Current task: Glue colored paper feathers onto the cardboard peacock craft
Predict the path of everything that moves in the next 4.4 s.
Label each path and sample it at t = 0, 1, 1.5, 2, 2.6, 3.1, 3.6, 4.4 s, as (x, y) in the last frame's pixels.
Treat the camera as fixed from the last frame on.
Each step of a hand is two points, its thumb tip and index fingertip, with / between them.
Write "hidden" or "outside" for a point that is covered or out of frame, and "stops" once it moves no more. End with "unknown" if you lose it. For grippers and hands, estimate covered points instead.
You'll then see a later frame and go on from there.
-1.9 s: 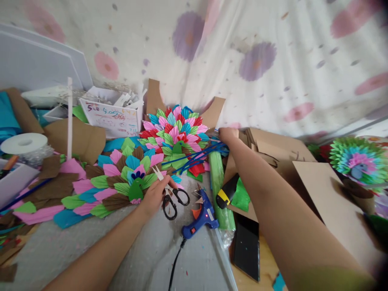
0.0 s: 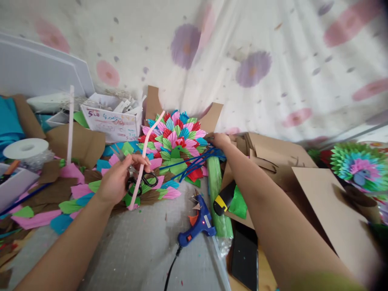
black-handled scissors: (132, 174) (138, 223) (121, 229) (94, 224) (116, 221) (162, 225) (199, 215) (155, 220)
pink pipe cleaner: (144, 156) (160, 194) (161, 175) (225, 168) (227, 185) stops
thin silvery rhinestone strip: hidden (207, 143) (127, 232) (86, 188) (53, 203) (126, 245) (86, 287) (127, 224)
left hand: (134, 154)/(143, 164) (145, 199)/(168, 208) (130, 222)/(150, 215) (91, 205)/(125, 200) (78, 210)/(111, 190) (122, 275)/(130, 275) outside (131, 230)/(136, 223)
right hand: (208, 140)/(211, 138) (194, 149)/(199, 154) (149, 185)/(155, 192) (189, 163)/(189, 165) (113, 232)/(122, 227) (140, 232)/(160, 213) (183, 210)/(194, 205) (134, 234)/(151, 214)

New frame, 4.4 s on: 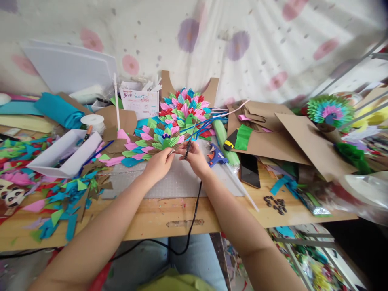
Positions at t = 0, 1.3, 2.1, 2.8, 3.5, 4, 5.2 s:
black-handled scissors: (189, 144) (174, 161) (174, 162) (171, 163) stops
thin silvery rhinestone strip: (170, 154) (158, 149) (158, 151) (158, 153) (154, 165) (155, 165) (154, 170)
left hand: (174, 154)/(175, 155) (164, 152)/(162, 155) (163, 152)/(162, 156) (163, 153)/(163, 154) (165, 156)/(158, 157) stops
right hand: (179, 149)/(185, 145) (171, 168)/(181, 171) (168, 169)/(178, 171) (168, 168)/(177, 172) (164, 169)/(175, 174) (163, 169)/(174, 175) (165, 169)/(177, 172)

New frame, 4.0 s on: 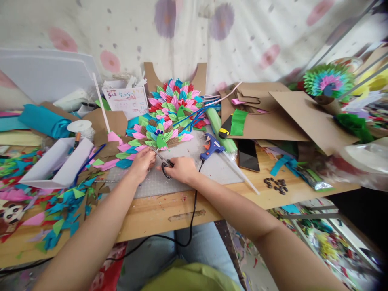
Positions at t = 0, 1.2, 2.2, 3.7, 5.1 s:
black-handled scissors: (164, 162) (164, 160) (176, 146) (167, 157) (162, 163)
thin silvery rhinestone strip: (149, 164) (148, 169) (161, 152) (153, 156) (150, 157)
left hand: (157, 154)/(151, 156) (158, 155)/(152, 156) (162, 154)/(163, 151) (156, 148)/(156, 152) (155, 154)/(154, 156)
right hand: (158, 167)/(171, 171) (160, 167)/(173, 167) (170, 151)/(176, 156) (165, 164)/(176, 165) (157, 167)/(170, 169)

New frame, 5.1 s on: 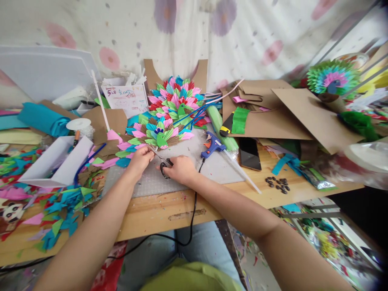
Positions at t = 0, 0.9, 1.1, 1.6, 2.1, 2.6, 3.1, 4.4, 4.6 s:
black-handled scissors: (162, 162) (163, 161) (167, 157) (172, 148) (169, 154) (168, 157) (166, 158) (164, 162) (164, 162)
thin silvery rhinestone strip: (150, 156) (151, 154) (154, 154) (154, 153) (148, 165) (148, 166) (147, 168) (141, 175) (141, 175)
right hand: (157, 166)/(170, 168) (157, 165)/(171, 169) (161, 161)/(173, 164) (168, 156)/(176, 157) (166, 161)/(175, 161) (165, 164)/(175, 164) (165, 162)/(175, 165) (158, 166)/(172, 170) (159, 166)/(173, 169)

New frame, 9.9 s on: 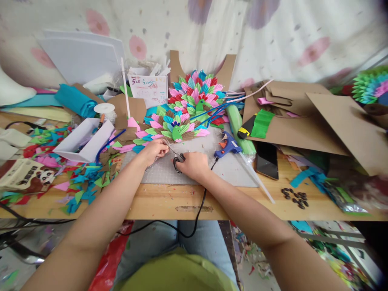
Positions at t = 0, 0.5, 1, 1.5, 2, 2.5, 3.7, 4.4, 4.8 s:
black-handled scissors: (176, 157) (178, 156) (176, 156) (183, 146) (200, 135) (196, 138) (182, 149) (181, 152) (180, 154)
thin silvery rhinestone strip: (155, 162) (155, 161) (156, 160) (153, 156) (158, 155) (162, 153) (158, 161) stops
left hand: (169, 149)/(167, 148) (170, 150)/(169, 148) (169, 150)/(168, 148) (167, 140)/(165, 140) (170, 141)/(170, 138) (174, 141)/(171, 141) (174, 142)/(171, 144) (174, 144)/(168, 148) (173, 145)/(168, 148)
right hand: (175, 160)/(183, 162) (172, 160)/(184, 162) (170, 159)/(184, 163) (177, 153)/(188, 155) (193, 137)/(199, 145) (191, 142)/(197, 145) (178, 155)/(188, 156) (176, 158)/(187, 161) (173, 157)/(185, 162)

